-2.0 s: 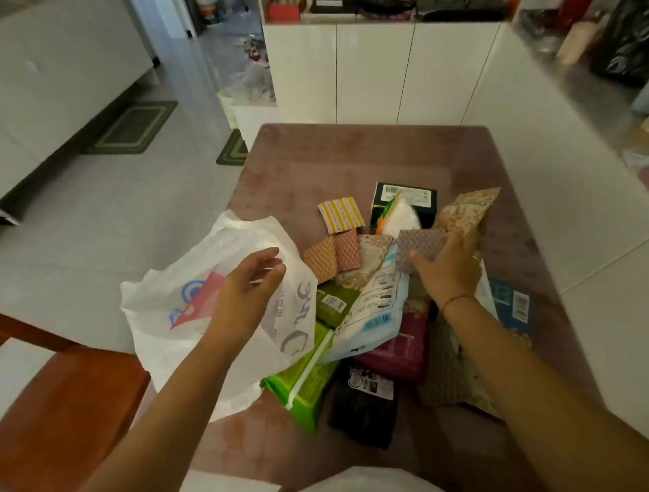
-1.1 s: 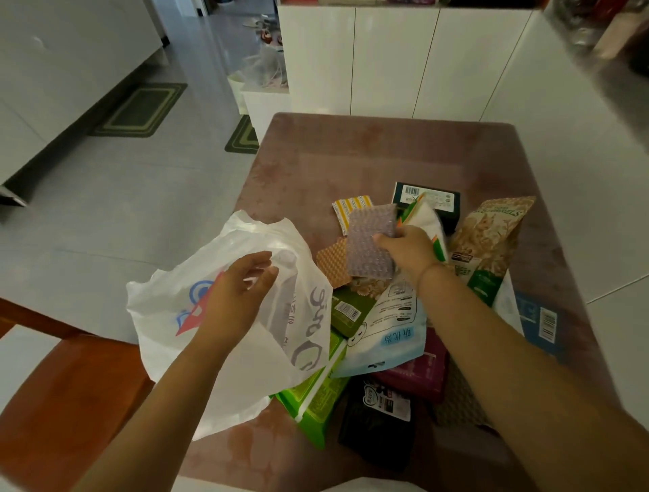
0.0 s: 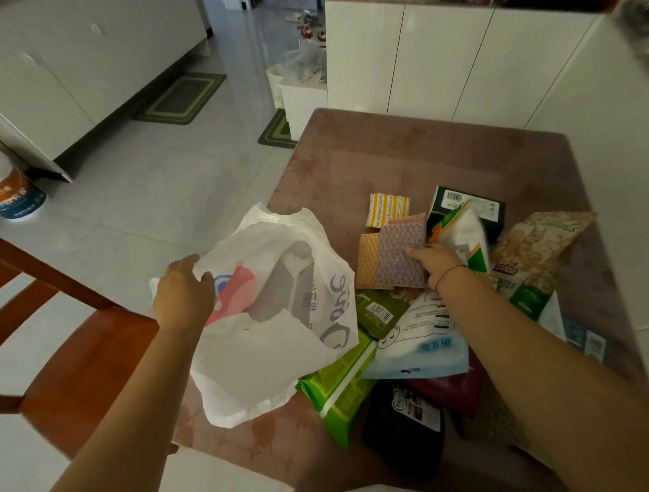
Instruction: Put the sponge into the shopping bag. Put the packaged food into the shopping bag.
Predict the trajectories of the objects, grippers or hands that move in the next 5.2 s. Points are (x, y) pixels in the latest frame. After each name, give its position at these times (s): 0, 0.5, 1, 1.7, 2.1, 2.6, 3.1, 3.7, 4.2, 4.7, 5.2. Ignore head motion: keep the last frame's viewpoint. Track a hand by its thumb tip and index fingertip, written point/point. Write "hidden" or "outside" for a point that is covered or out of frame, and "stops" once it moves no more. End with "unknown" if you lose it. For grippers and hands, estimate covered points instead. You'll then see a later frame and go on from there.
white plastic shopping bag: (266, 312) (255, 311) (255, 311) (257, 313) (255, 330) (261, 326) (276, 310) (291, 310) (295, 305) (295, 312) (288, 317)
purple-grey sponge: (402, 254) (402, 264) (439, 258) (397, 272) (303, 292) (283, 304) (300, 300) (300, 300) (300, 300) (300, 300) hidden
pink-red sponge: (408, 220) (415, 220) (424, 219) (362, 275) (342, 274) (322, 272) (305, 270) (305, 270) (305, 270) (305, 270) hidden
orange sponge: (370, 261) (369, 286) (390, 271) (374, 267) (365, 265) (365, 265) (365, 265) (368, 255) (386, 215) (393, 195) (290, 312)
yellow striped sponge: (388, 209) (388, 209) (388, 209) (388, 209) (388, 209) (388, 209) (388, 209) (388, 209) (390, 196) (414, 170) (301, 284)
left hand: (208, 271)/(194, 258) (347, 299)/(346, 278) (390, 270)/(372, 263) (332, 318)/(307, 286) (323, 384)/(330, 368) (209, 274)/(169, 275) (246, 306)/(225, 263) (266, 307)/(245, 257) (261, 292)/(240, 252) (261, 286)/(255, 276) (248, 290)/(253, 286)
right hand: (401, 248)/(408, 246) (415, 256)/(417, 250) (458, 257)/(452, 248) (414, 262)/(408, 258) (314, 279)/(314, 284) (292, 313)/(308, 310) (357, 236)/(340, 233) (360, 251)/(373, 244) (386, 208)/(402, 205) (395, 180)/(408, 181) (287, 307)/(327, 271)

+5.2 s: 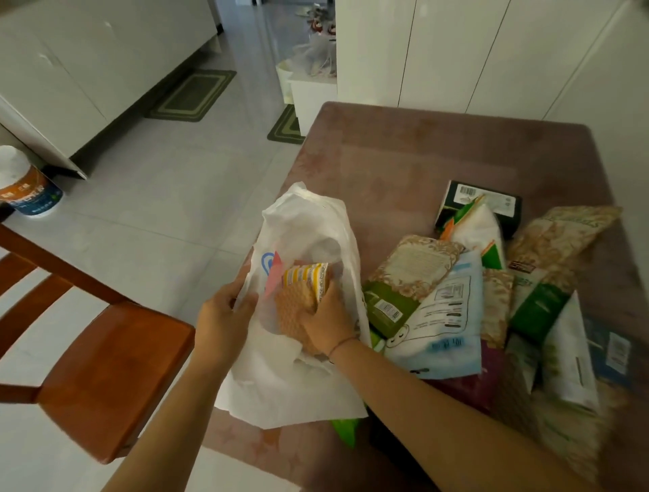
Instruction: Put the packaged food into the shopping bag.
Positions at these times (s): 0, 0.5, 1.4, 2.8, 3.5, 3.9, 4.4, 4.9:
white plastic shopping bag: (294, 314) (303, 322) (290, 319) (298, 322) (289, 315) (291, 315) (293, 316) (277, 321)
yellow striped sponge: (307, 281) (323, 299) (323, 299) (323, 299) (323, 299) (323, 299) (323, 299) hidden
light blue and white packet: (444, 323) (441, 330) (319, 326) (296, 344) stops
magenta and beige food pouch: (489, 345) (489, 345) (489, 345) (472, 356) (272, 289) (255, 307) stops
olive green and beige food pouch: (408, 282) (408, 282) (408, 282) (408, 282) (408, 282) (401, 277) (408, 269) (333, 295)
left hand: (254, 286)/(259, 282) (266, 286)/(268, 279) (258, 288)/(265, 283) (252, 282)/(263, 288) (240, 283)/(253, 287) (239, 283)/(252, 287) (228, 281)/(241, 284) (231, 284)/(246, 288)
right hand: (293, 304)/(335, 268) (451, 293)/(465, 295) (328, 325)/(324, 312) (437, 338)/(457, 340) (293, 276)/(298, 293) (400, 269)/(403, 272) (415, 275)/(413, 284) (346, 299)/(342, 305)

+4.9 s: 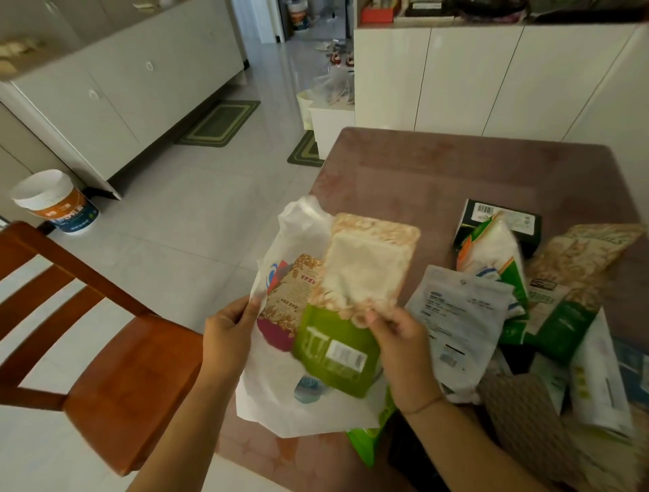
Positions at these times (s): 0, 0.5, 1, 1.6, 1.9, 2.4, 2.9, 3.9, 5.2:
white plastic shopping bag: (299, 330) (305, 327) (305, 326) (306, 323) (319, 315) (340, 322) (336, 320) (338, 308) (336, 312)
olive green and beige food pouch: (355, 302) (301, 330) (327, 329) (370, 375) stops
left hand: (258, 293)/(271, 296) (257, 290)/(270, 293) (246, 299)/(258, 300) (254, 295)/(266, 297) (240, 289)/(252, 290) (300, 289)/(286, 250) (317, 243)/(328, 218) (321, 262)/(321, 256) (297, 289)/(262, 277)
right hand: (366, 310)/(362, 315) (309, 358)/(312, 354) (359, 324)/(367, 281) (356, 321)/(362, 326) (399, 292)/(390, 293) (393, 294)/(420, 265) (397, 266)/(396, 266) (393, 315)/(393, 322) (458, 334)/(468, 340)

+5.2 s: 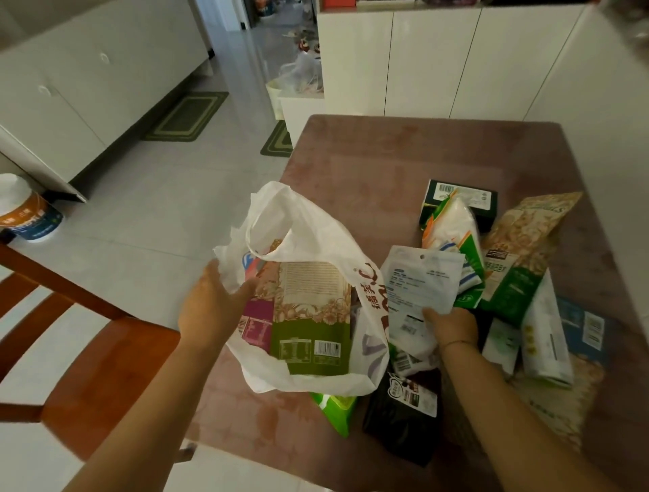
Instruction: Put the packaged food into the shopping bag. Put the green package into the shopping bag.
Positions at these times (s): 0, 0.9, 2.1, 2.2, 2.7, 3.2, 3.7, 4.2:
white plastic shopping bag: (304, 294) (302, 295) (299, 308) (299, 308) (295, 307) (298, 302) stops
flat white printed packet: (418, 299) (311, 292) (280, 327) stops
black pack with white label: (404, 414) (404, 414) (402, 406) (409, 401) (280, 303) (262, 324) stops
small white packet with QR code: (411, 360) (411, 360) (411, 360) (411, 360) (411, 360) (411, 360) (435, 344) (434, 344)
left hand: (263, 274)/(229, 266) (240, 267)/(248, 286) (242, 276)/(245, 294) (241, 277)/(246, 294) (224, 272)/(235, 277) (225, 270)/(230, 270) stops
right hand: (423, 307)/(434, 313) (334, 297)/(329, 303) (398, 432)/(408, 362) (407, 424)/(413, 359) (275, 312)/(295, 278) (434, 332)/(429, 331) (396, 349)/(402, 334) (392, 344)/(393, 347)

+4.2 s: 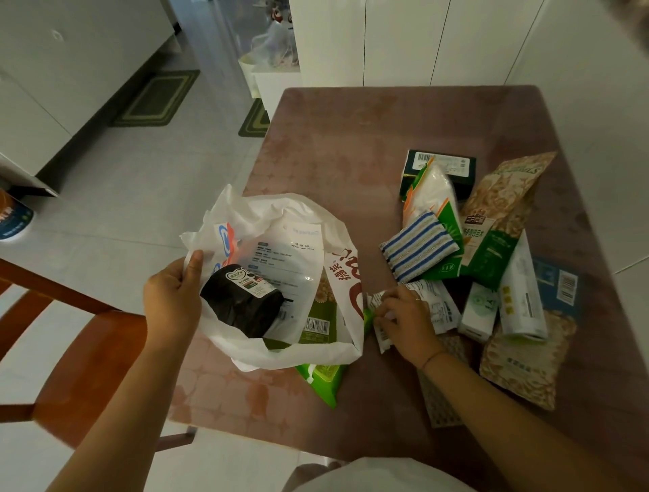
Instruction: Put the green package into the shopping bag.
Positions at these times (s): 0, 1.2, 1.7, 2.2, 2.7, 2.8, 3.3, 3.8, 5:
white plastic shopping bag: (279, 281) (280, 285) (275, 292) (273, 292) (268, 306) (271, 304) (273, 302) (276, 306) (271, 284)
bright green wipes package: (324, 379) (300, 237) (284, 268) (277, 266) (276, 268) (282, 259) stops
left hand: (198, 251)/(202, 256) (203, 248)/(209, 252) (248, 224)/(259, 184) (256, 162)/(259, 169) (261, 290)/(279, 213) (258, 306)/(274, 224) (249, 225)/(255, 227) (239, 242)/(245, 245) (203, 272)/(167, 260)
right hand: (376, 315)/(377, 317) (309, 208)/(338, 200) (292, 244)/(314, 232) (290, 250)/(297, 237) (288, 233)/(305, 218) (293, 232)/(310, 212) (332, 241)/(334, 208) (267, 393)/(266, 358) (337, 370)/(323, 335)

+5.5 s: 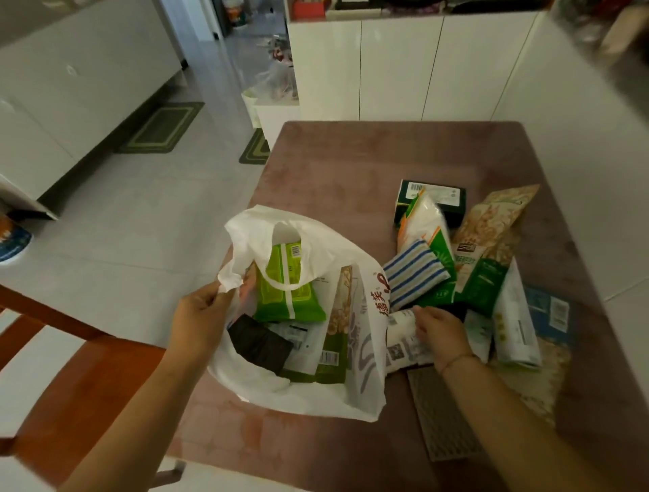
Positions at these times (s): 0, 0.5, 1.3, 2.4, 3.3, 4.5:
brown woven sponge: (441, 414) (442, 406) (399, 265) (308, 328) (351, 331) (351, 331)
blue striped sponge: (415, 274) (415, 274) hidden (267, 329) (322, 342) (322, 342)
small white packet with QR code: (409, 340) (409, 340) (409, 340) (409, 340) (408, 335) (397, 307)
left hand: (231, 282)/(243, 288) (230, 278)/(244, 287) (228, 276)/(243, 288) (208, 277)/(224, 281) (219, 273)/(225, 286) (217, 272)/(229, 286)
right hand: (411, 306)/(408, 315) (419, 405)/(460, 370) (397, 255)/(417, 242) (307, 311)/(324, 279) (394, 366)/(393, 300) (396, 280)/(389, 284)

